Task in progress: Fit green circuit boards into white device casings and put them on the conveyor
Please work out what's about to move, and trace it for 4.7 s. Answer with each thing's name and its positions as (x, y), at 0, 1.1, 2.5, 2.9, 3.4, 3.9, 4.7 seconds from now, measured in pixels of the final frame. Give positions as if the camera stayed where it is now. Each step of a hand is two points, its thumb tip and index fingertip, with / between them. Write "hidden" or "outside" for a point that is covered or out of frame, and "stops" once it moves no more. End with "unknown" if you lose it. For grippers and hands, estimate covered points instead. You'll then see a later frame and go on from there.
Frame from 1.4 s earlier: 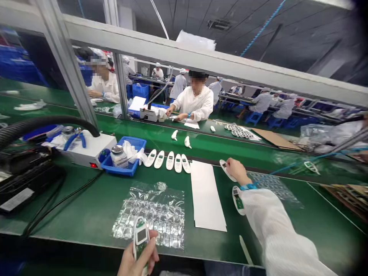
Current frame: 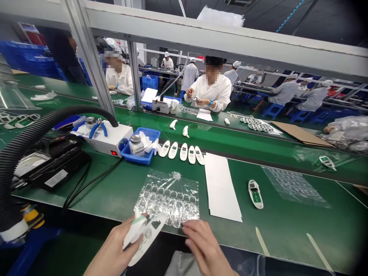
white casing with green circuit board: (136, 230) (161, 222) (115, 245) outside outside outside (95, 264)
white front cover: (148, 237) (177, 220) (135, 232) (15, 271) (24, 266) (82, 267) (106, 266)
clear display lens: (182, 225) (181, 205) (137, 217) (6, 265) (15, 259) (79, 247) hidden
left hand: (143, 232)/(147, 213) (174, 219)/(171, 217) (130, 238)/(130, 236) outside outside/(22, 273) (45, 273)/(75, 260) (107, 255)/(110, 237)
right hand: (188, 239)/(180, 227) (186, 203)/(188, 211) (129, 230)/(131, 235) (19, 243)/outside (27, 241)/(22, 269) (86, 247)/(72, 272) outside/(98, 258)

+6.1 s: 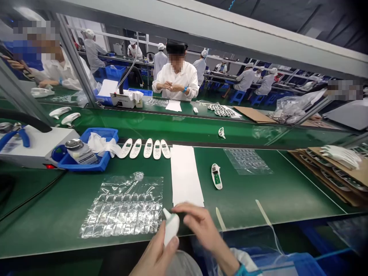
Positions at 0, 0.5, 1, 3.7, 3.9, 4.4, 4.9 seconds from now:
white casing with green circuit board: (171, 228) (171, 191) (169, 215) (150, 119) stops
white front cover: hidden (176, 196) (169, 217) hidden hidden hidden hidden
white casing with green circuit board: hidden hidden hidden (161, 178) (144, 221) (118, 232) (107, 236)
left hand: (174, 232)/(173, 220) (178, 194)/(179, 197) (163, 197)/(178, 218) (143, 198)/(143, 187) (152, 216)/(157, 201) (125, 229)/(131, 220) (112, 237)/(118, 220)
right hand: (183, 214)/(175, 211) (193, 191)/(193, 194) (174, 204)/(176, 210) (165, 158)/(164, 169) (151, 192)/(145, 200) (129, 233)/(127, 244) (114, 227)/(114, 230)

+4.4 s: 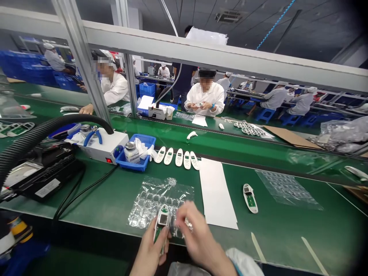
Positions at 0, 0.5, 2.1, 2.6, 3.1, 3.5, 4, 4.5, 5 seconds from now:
white casing with green circuit board: (162, 228) (155, 228) (144, 231) (142, 233) (151, 239) (150, 240) (154, 240) (148, 248) outside
white front cover: (194, 160) (194, 160) (193, 159) (195, 162) (167, 233) (165, 235) (169, 236) (164, 239) (62, 267)
clear display lens: hidden hidden hidden hidden hidden (184, 206) (169, 217) (163, 222) (52, 256)
left hand: (171, 225)/(169, 221) (161, 230)/(159, 218) (151, 227)/(145, 219) (156, 226)/(157, 230) (167, 239)/(161, 248) (164, 241)/(161, 246) (167, 242)/(164, 246) (160, 246)/(157, 254) outside
right hand: (177, 229)/(177, 237) (161, 221)/(164, 223) (187, 158)/(189, 159) (195, 156)/(191, 152) (184, 198)/(182, 202) (187, 201)/(186, 206) (173, 214)/(174, 223) (164, 223)/(171, 225) (45, 263)/(54, 270)

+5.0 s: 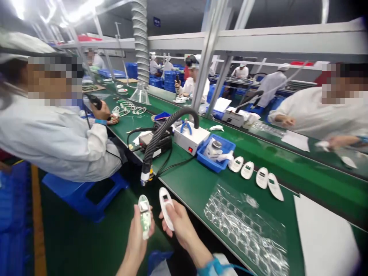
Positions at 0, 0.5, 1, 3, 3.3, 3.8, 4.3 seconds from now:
white casing with green circuit board: (144, 216) (141, 202) (142, 202) outside outside outside outside
white front cover: (167, 209) (151, 197) (155, 203) hidden outside outside outside
clear display lens: (165, 198) (148, 191) (153, 195) hidden hidden hidden hidden
left hand: (142, 205)/(154, 208) (137, 190)/(148, 197) (138, 192)/(148, 198) outside outside outside (317, 271)/outside
right hand: (166, 200)/(162, 206) (155, 187)/(149, 199) (159, 192)/(152, 203) outside outside outside outside

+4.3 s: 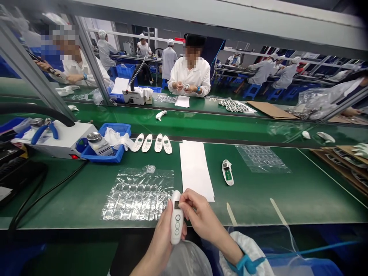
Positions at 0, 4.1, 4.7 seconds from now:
white casing with green circuit board: (176, 218) (133, 118) (133, 118)
white casing with green circuit board: (228, 172) (115, 229) (118, 230)
white front cover: (167, 144) (167, 147) (134, 228)
left hand: (170, 200)/(184, 215) (120, 225)/(128, 224) (127, 228)/(124, 242)
right hand: (183, 202)/(183, 209) (163, 141)/(164, 139) (155, 184)/(155, 188)

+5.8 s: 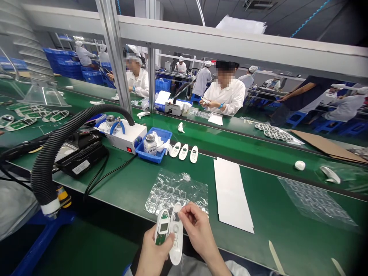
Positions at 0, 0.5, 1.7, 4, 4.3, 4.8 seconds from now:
white casing with green circuit board: (163, 228) (159, 232) (32, 254) (214, 230) (222, 216) (221, 215)
white front cover: (177, 233) (173, 237) (47, 240) (219, 235) (226, 221) (221, 216)
clear display lens: (177, 216) (173, 219) (42, 233) hidden hidden hidden
left hand: (177, 231)/(171, 238) (171, 233)/(168, 240) (17, 249)/(47, 244) (222, 233)/(218, 227) (230, 207)/(225, 203) (215, 198)/(228, 218)
right hand: (180, 211)/(183, 221) (174, 219)/(181, 220) (52, 221)/(49, 243) (231, 201)/(225, 200) (230, 193)/(229, 194) (234, 203)/(236, 208)

